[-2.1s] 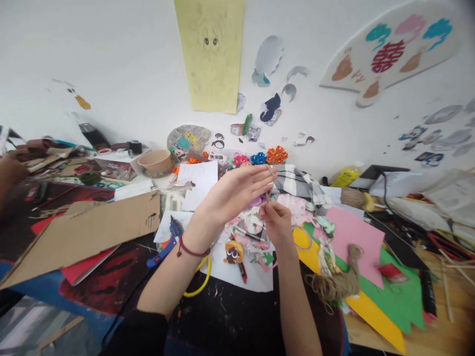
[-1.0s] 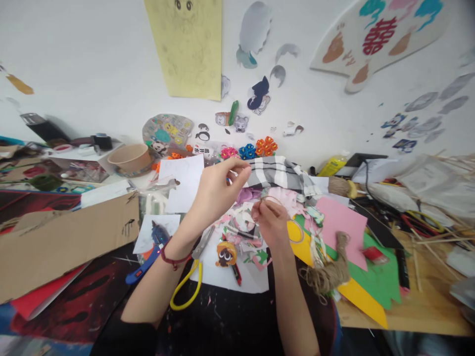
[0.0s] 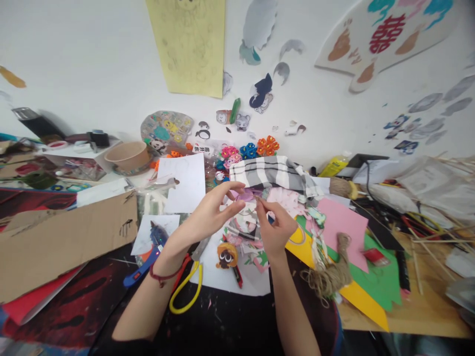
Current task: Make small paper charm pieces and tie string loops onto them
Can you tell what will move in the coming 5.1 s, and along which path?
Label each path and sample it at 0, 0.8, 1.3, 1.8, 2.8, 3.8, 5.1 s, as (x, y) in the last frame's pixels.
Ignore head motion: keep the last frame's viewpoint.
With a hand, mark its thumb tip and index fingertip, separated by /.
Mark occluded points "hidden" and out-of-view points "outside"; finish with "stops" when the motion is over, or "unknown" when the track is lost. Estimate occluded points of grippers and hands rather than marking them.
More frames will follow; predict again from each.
thin white string loop: (254, 197) (235, 206) (235, 207) (239, 207) (196, 288) (213, 245) (219, 255)
left hand: (246, 201)/(247, 187) (250, 190)/(250, 194) (253, 196)/(255, 200) (235, 212)/(243, 193) (189, 314)/(186, 310) (195, 244)/(198, 247) (212, 248)/(216, 253)
right hand: (260, 206)/(257, 203) (239, 220)/(230, 214) (238, 221)/(227, 216) (245, 216)/(238, 208) (223, 296)/(196, 304) (230, 255)/(219, 259) (229, 269)/(229, 262)

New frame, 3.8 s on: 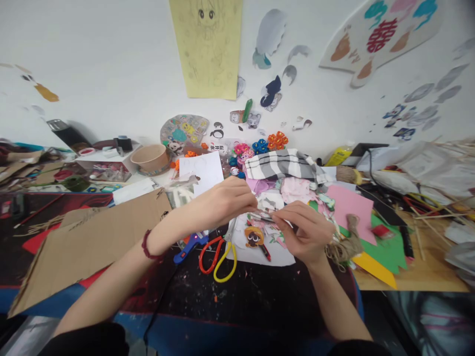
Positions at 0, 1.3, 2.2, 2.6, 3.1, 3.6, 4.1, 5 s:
thin white string loop: (265, 212) (265, 223) (273, 242) (273, 249) (275, 252) (270, 228) (273, 225) (274, 223)
left hand: (254, 209)/(252, 214) (263, 215)/(262, 220) (273, 241)/(269, 243) (272, 253)/(269, 258) (276, 262)/(272, 268) (270, 231)/(266, 233) (274, 228)/(270, 220) (274, 224)/(270, 226)
right hand: (275, 220)/(272, 220) (272, 233)/(271, 229) (277, 251)/(272, 249) (281, 253)/(272, 254) (282, 255)/(274, 262) (275, 233)/(272, 233) (278, 228)/(278, 227) (277, 231)/(274, 232)

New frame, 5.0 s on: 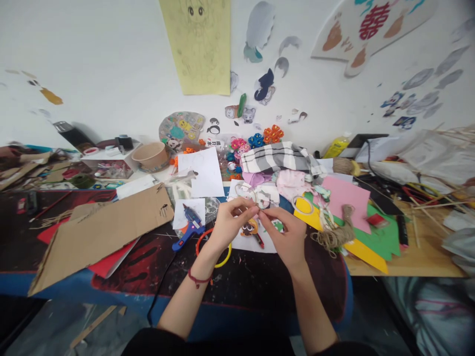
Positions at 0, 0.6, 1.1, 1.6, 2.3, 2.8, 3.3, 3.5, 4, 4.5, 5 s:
orange cartoon paper charm: (249, 227) (249, 227) (249, 227) (249, 227) (249, 227) (249, 227) (244, 222) (246, 218) (246, 219) (244, 226) (244, 231)
thin white string loop: (259, 209) (255, 207) (273, 227) (263, 220) (245, 211) (244, 206) (237, 210) (240, 210) (244, 210) (239, 218) (243, 223)
left hand: (259, 209)/(257, 212) (257, 208)/(258, 214) (234, 226)/(232, 227) (226, 225)/(225, 227) (243, 209)/(242, 213) (242, 200)/(241, 206) (236, 207)/(236, 210) (238, 209)/(238, 210) (241, 210)/(243, 211) (237, 216)/(238, 217) (242, 220)/(244, 220)
right hand: (262, 216)/(260, 217) (262, 218)/(259, 217) (280, 232)/(278, 230) (273, 225)/(272, 217) (252, 217)/(255, 220) (249, 219)/(252, 220) (248, 222)/(250, 221) (252, 217)/(253, 218) (254, 219)/(254, 218) (249, 225)/(251, 227) (249, 230)/(252, 237)

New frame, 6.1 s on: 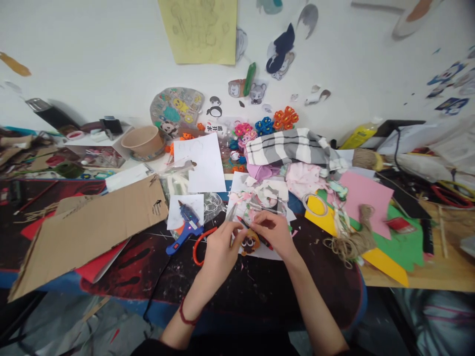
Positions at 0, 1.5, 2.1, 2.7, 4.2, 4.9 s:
orange cartoon paper charm: (250, 242) (250, 242) (249, 242) (223, 221) (259, 242) (259, 242)
thin white string loop: (248, 227) (262, 256) (263, 244) (289, 223) (291, 229) (252, 225)
black and red pen: (257, 234) (255, 223) stops
left hand: (245, 231)/(246, 230) (258, 262)/(259, 255) (249, 252)/(248, 240) (217, 230)/(219, 226) (222, 219)/(218, 226) (248, 235)/(247, 235)
right hand: (250, 224)/(255, 227) (267, 257)/(264, 255) (267, 251)/(265, 252) (297, 220)/(294, 220) (295, 231)/(292, 229) (256, 221)/(254, 222)

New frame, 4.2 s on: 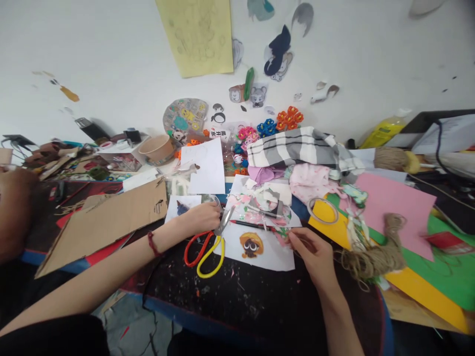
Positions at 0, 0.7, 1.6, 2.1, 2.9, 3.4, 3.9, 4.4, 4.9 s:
thin white string loop: (286, 234) (242, 228) (248, 231) (249, 233) (248, 234) (248, 234) hidden hidden hidden
left hand: (216, 220)/(212, 228) (235, 237)/(235, 237) (245, 234)/(246, 234) unknown
right hand: (289, 236)/(289, 235) (248, 224)/(247, 225) (253, 226)/(252, 234) (252, 229)/(251, 234) (252, 229)/(249, 236) (254, 228)/(251, 235) (256, 224)/(253, 231) stops

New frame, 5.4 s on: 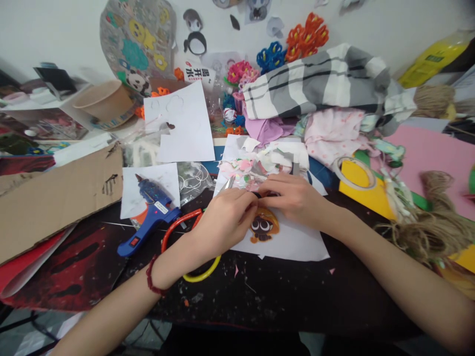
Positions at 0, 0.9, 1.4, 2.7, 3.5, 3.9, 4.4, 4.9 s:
right hand: (263, 200)/(256, 206) (262, 201)/(257, 206) (265, 203)/(259, 207) (263, 206)/(262, 209) (260, 209)/(258, 206) (260, 207)/(257, 204) (261, 207)/(258, 205) (263, 210)/(264, 204)

